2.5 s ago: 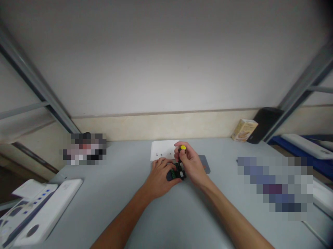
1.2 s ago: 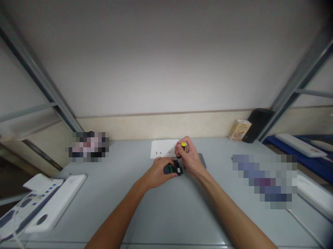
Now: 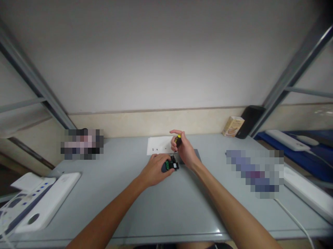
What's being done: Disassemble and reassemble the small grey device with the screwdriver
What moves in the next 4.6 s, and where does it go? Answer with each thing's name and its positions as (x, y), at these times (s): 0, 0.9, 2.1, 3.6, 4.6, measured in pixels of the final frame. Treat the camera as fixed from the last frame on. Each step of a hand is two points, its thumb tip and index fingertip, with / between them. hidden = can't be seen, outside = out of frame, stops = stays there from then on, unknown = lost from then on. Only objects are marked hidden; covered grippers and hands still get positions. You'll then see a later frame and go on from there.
right hand: (181, 132)/(172, 135) (179, 136)/(181, 139) (178, 136)/(180, 140) (184, 132)/(175, 133) (179, 135)/(178, 136)

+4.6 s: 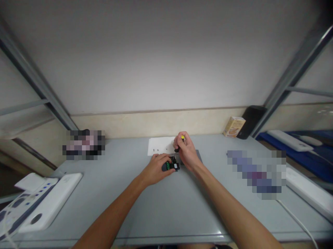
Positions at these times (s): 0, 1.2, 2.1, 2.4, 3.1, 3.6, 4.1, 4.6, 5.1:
left hand: (174, 170)/(172, 165) (174, 171)/(172, 165) (174, 171)/(172, 165) (173, 169)/(172, 162) (173, 171)/(172, 163) (170, 162)/(170, 162) stops
right hand: (179, 135)/(178, 137) (182, 134)/(179, 136) (186, 132)/(184, 134) (187, 132)/(185, 134) (187, 133)/(186, 134) (191, 131)/(190, 135) (191, 131)/(190, 135) (190, 132)/(188, 135) (189, 132)/(186, 136)

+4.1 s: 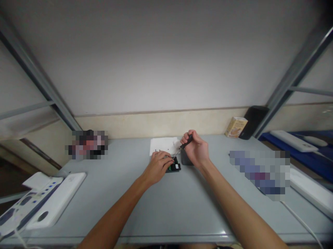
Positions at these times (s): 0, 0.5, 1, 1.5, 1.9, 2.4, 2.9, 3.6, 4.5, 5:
black and yellow screwdriver: (186, 142) (186, 143) (185, 143) (183, 146) (182, 147) (182, 147) (181, 146) (179, 146) stops
left hand: (172, 162)/(174, 163) (174, 163)/(175, 165) (174, 162)/(175, 164) (178, 173)/(176, 157) (176, 174)/(176, 158) (176, 173)/(176, 158) stops
right hand: (192, 131)/(192, 135) (192, 132)/(190, 136) (191, 132)/(188, 137) (187, 135)/(183, 140) (185, 136)/(182, 141) (185, 136)/(182, 141) (184, 137)/(181, 142) (174, 141)/(174, 145) (181, 136)/(177, 140) (181, 136)/(174, 140)

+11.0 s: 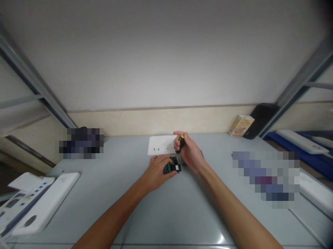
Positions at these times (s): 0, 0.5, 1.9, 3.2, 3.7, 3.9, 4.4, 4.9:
black and yellow screwdriver: (181, 143) (184, 143) (180, 144) hidden hidden hidden (200, 139) (181, 139)
left hand: (175, 173)/(173, 166) (176, 173)/(173, 166) (176, 173)/(173, 166) (175, 173)/(174, 166) (175, 173)/(174, 166) (174, 175)/(174, 166) (161, 177)/(162, 160) (164, 182)/(163, 160)

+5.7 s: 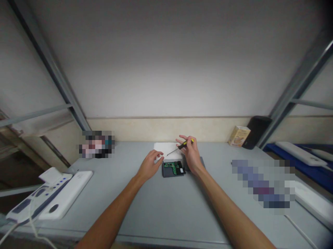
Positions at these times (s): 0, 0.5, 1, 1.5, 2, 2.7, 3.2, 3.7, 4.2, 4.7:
black and yellow screwdriver: (183, 145) (181, 146) (179, 147) (178, 149) (178, 150) (170, 147) (163, 148) (162, 149) (167, 148) (168, 148)
left hand: (163, 157)/(164, 155) (164, 158)/(165, 158) (164, 160)/(166, 160) (164, 159)/(165, 162) (165, 160)/(167, 164) (166, 162)/(166, 166) (166, 162)/(166, 167) (166, 161)/(166, 166) stops
right hand: (189, 138)/(187, 139) (188, 138)/(186, 139) (185, 139)/(183, 140) (181, 141)/(180, 142) (180, 141)/(179, 143) (168, 142)/(167, 144) (159, 144)/(160, 147) (160, 145)/(157, 146) (162, 144)/(163, 144) (169, 139)/(166, 140)

